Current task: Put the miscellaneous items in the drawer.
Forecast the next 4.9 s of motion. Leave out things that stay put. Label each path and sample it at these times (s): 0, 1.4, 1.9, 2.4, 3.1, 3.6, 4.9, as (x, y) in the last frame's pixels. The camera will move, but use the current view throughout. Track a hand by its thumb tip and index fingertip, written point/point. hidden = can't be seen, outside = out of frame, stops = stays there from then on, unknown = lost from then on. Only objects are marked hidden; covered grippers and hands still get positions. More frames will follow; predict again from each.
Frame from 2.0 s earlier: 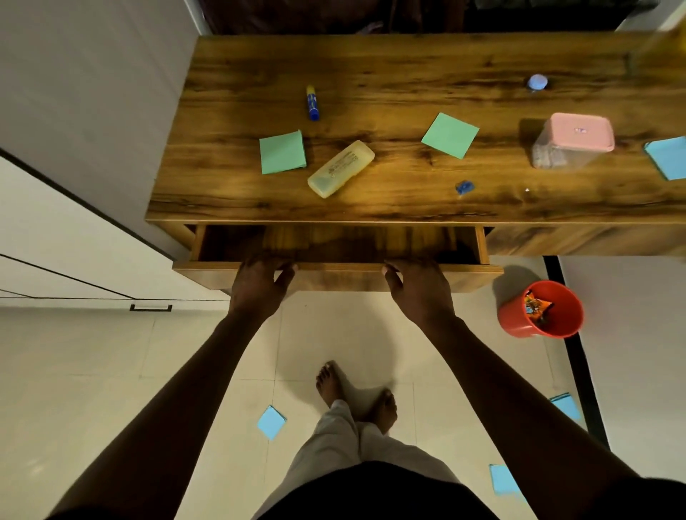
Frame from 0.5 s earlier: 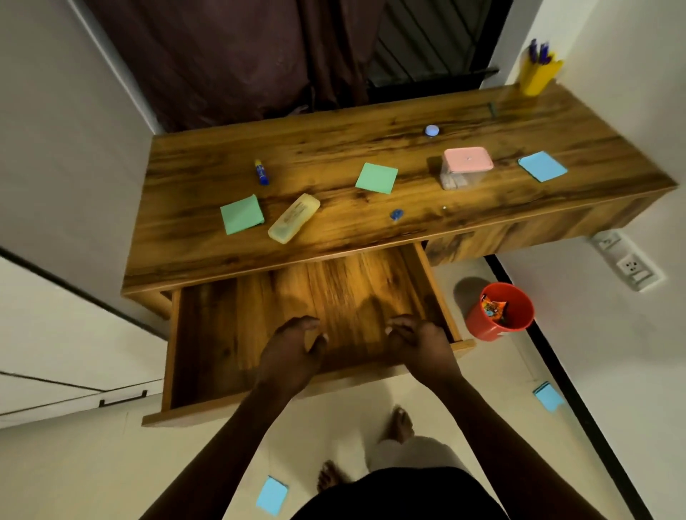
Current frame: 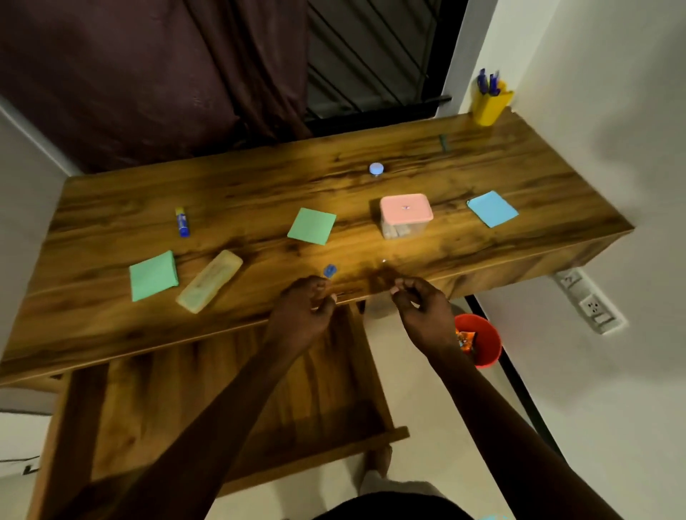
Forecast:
clear container with pink lid: (404, 215) (263, 292) (133, 388) (104, 387) stops
translucent yellow pencil case: (210, 281) (210, 281) (210, 281) (210, 281) (210, 281) (212, 279) (116, 448)
left hand: (337, 294)/(329, 283) (238, 307)/(233, 288) (102, 413)/(113, 405) (102, 398)/(106, 396) (140, 386)/(146, 389) (174, 296)/(164, 287) (61, 464)/(68, 451)
right hand: (395, 289)/(395, 284) (285, 290)/(295, 288) (165, 383)/(172, 380) (133, 379)/(143, 379) (153, 360)/(184, 361) (217, 278)/(238, 263) (104, 460)/(119, 446)

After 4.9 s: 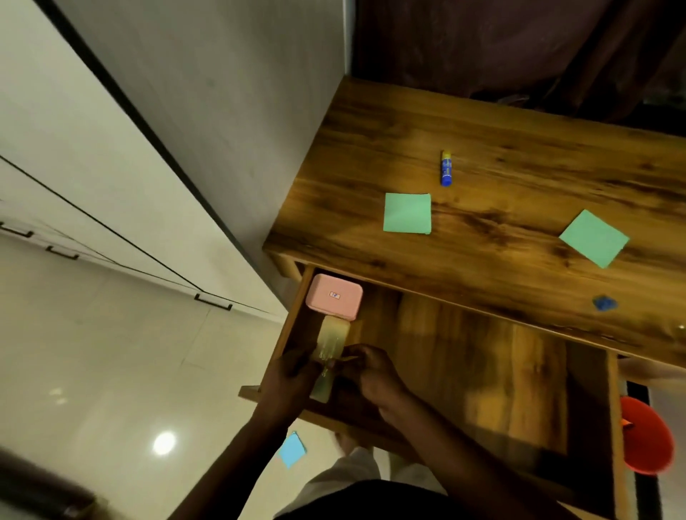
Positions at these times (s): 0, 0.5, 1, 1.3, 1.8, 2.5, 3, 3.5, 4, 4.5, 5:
translucent yellow pencil case: (328, 354) (312, 342) (310, 334) (310, 343) stops
small blue sharpener: (605, 303) (605, 303) (605, 303) (605, 303) hidden hidden (569, 323) (515, 318) (410, 342) (365, 341) (360, 337)
blue and yellow glue stick: (446, 168) (446, 168) (446, 168) (446, 168) (446, 168) (446, 168) (453, 163) (454, 235) (357, 346) (342, 361) (340, 357)
left hand: (322, 358)/(326, 349) (325, 344)/(322, 333) (340, 345)/(343, 336) (413, 331)/(405, 313) (548, 317)/(539, 299) (491, 202)/(480, 194) (461, 174)/(456, 164) (453, 259)/(451, 236) (355, 363)/(354, 351) (345, 359)/(335, 356) (341, 351)/(333, 354)

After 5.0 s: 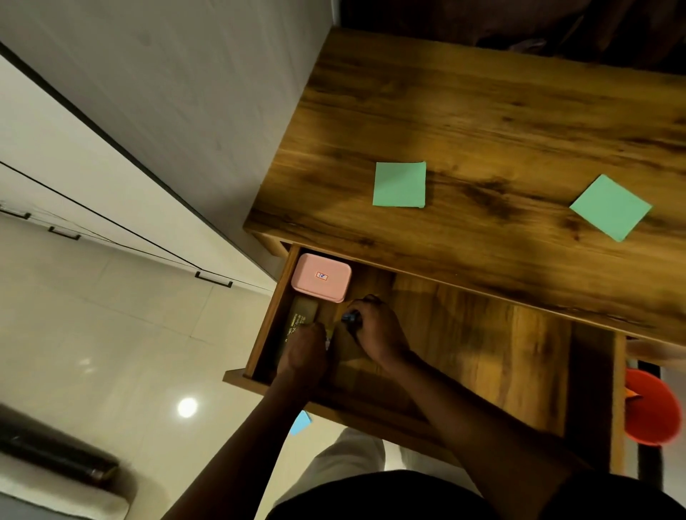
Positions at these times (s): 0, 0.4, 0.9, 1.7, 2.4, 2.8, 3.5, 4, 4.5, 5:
small round blue tin: outside outside outside outside outside outside outside (641, 258) (450, 352) (359, 357)
thin teal stick: outside outside outside outside outside outside outside outside (497, 313) (384, 357)
left hand: (330, 334)/(323, 336) (332, 335)/(324, 338) (360, 331)/(350, 314) (643, 287)/(626, 247) outside outside outside (655, 275)/(654, 242) (464, 367)/(459, 336) (355, 365)/(356, 353)
right hand: (350, 325)/(348, 308) (350, 328)/(352, 307) (391, 327)/(395, 313) (683, 293)/(684, 281) outside outside outside outside (498, 324)/(505, 312) (391, 358)/(389, 355)

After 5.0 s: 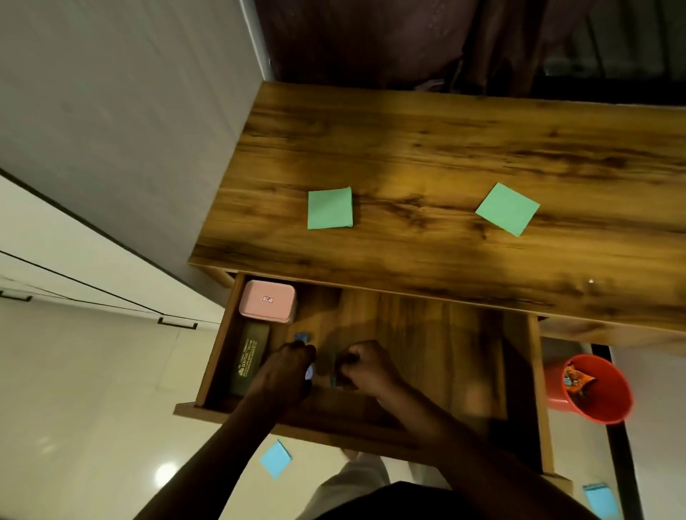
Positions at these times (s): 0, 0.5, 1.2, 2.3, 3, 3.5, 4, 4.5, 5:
small round blue tin: (309, 371) (306, 383) (303, 380) stops
thin teal stick: (333, 368) (320, 342) (326, 349) stops
green sticky note pad: (508, 209) (508, 209) (508, 209) (508, 209) (507, 212) (443, 234) (443, 290) (469, 349) (489, 404)
green sticky note pad: (330, 208) (330, 208) (330, 208) (330, 208) (330, 208) (340, 208) (333, 222) (405, 311) (428, 402)
left hand: (306, 379)/(307, 368) (307, 384)/(308, 372) (310, 377)/(305, 370) (386, 248)/(383, 226) (415, 224)/(411, 206) (337, 216)/(333, 180) (337, 230)/(321, 198) (402, 292)/(407, 281) (425, 377)/(430, 372)
right hand: (340, 367)/(337, 366) (322, 349)/(322, 345) (340, 354)/(340, 343) (472, 226)/(478, 218) (490, 228)/(536, 202) (451, 229)/(455, 226) (451, 283)/(451, 274) (471, 335)/(467, 330) (486, 386)/(479, 375)

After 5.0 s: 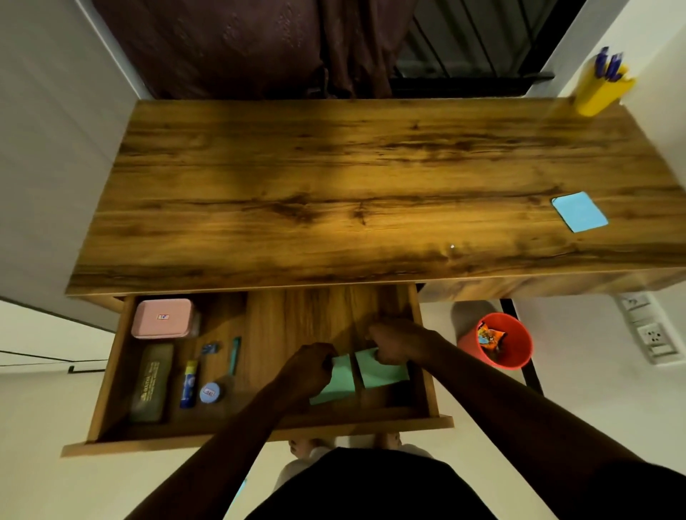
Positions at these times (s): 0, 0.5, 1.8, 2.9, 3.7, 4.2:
green sticky note pad: (382, 368) (391, 385) (393, 378) stops
green sticky note pad: (337, 381) (350, 387) (347, 377) stops
blue sticky note pad: (580, 211) (580, 211) (580, 211) (585, 209) (567, 224) (489, 246)
left hand: (329, 358)/(335, 354) (347, 361)/(353, 354) (417, 305)/(419, 295) (567, 238)/(555, 212) (574, 216)/(557, 205) (469, 244)/(473, 231)
right hand: (380, 354)/(375, 346) (385, 347)/(379, 341) (443, 300)/(438, 297) (598, 230)/(617, 213) (595, 218)/(589, 210) (507, 239)/(506, 230)

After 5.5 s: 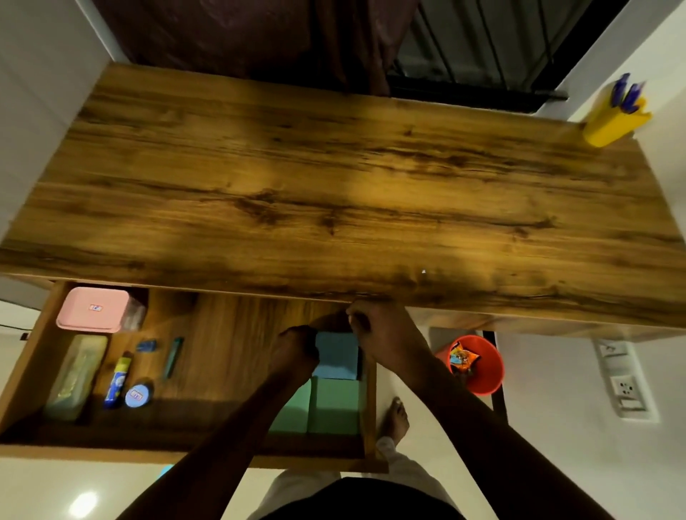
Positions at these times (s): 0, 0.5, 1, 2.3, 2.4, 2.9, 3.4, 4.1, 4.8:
blue sticky note pad: hidden hidden hidden (168, 480) (168, 480) (168, 480) (168, 480) (169, 479) (133, 518)
left hand: (308, 348)/(317, 347) (357, 324)/(361, 323) (400, 322)/(404, 320) outside outside outside outside (176, 487)/(169, 496) outside
right hand: (353, 318)/(348, 316) (426, 274)/(421, 269) (435, 316)/(432, 318) (126, 510)/(135, 504) outside outside outside/(125, 511) (175, 471)/(166, 460) (135, 512)/(141, 506)

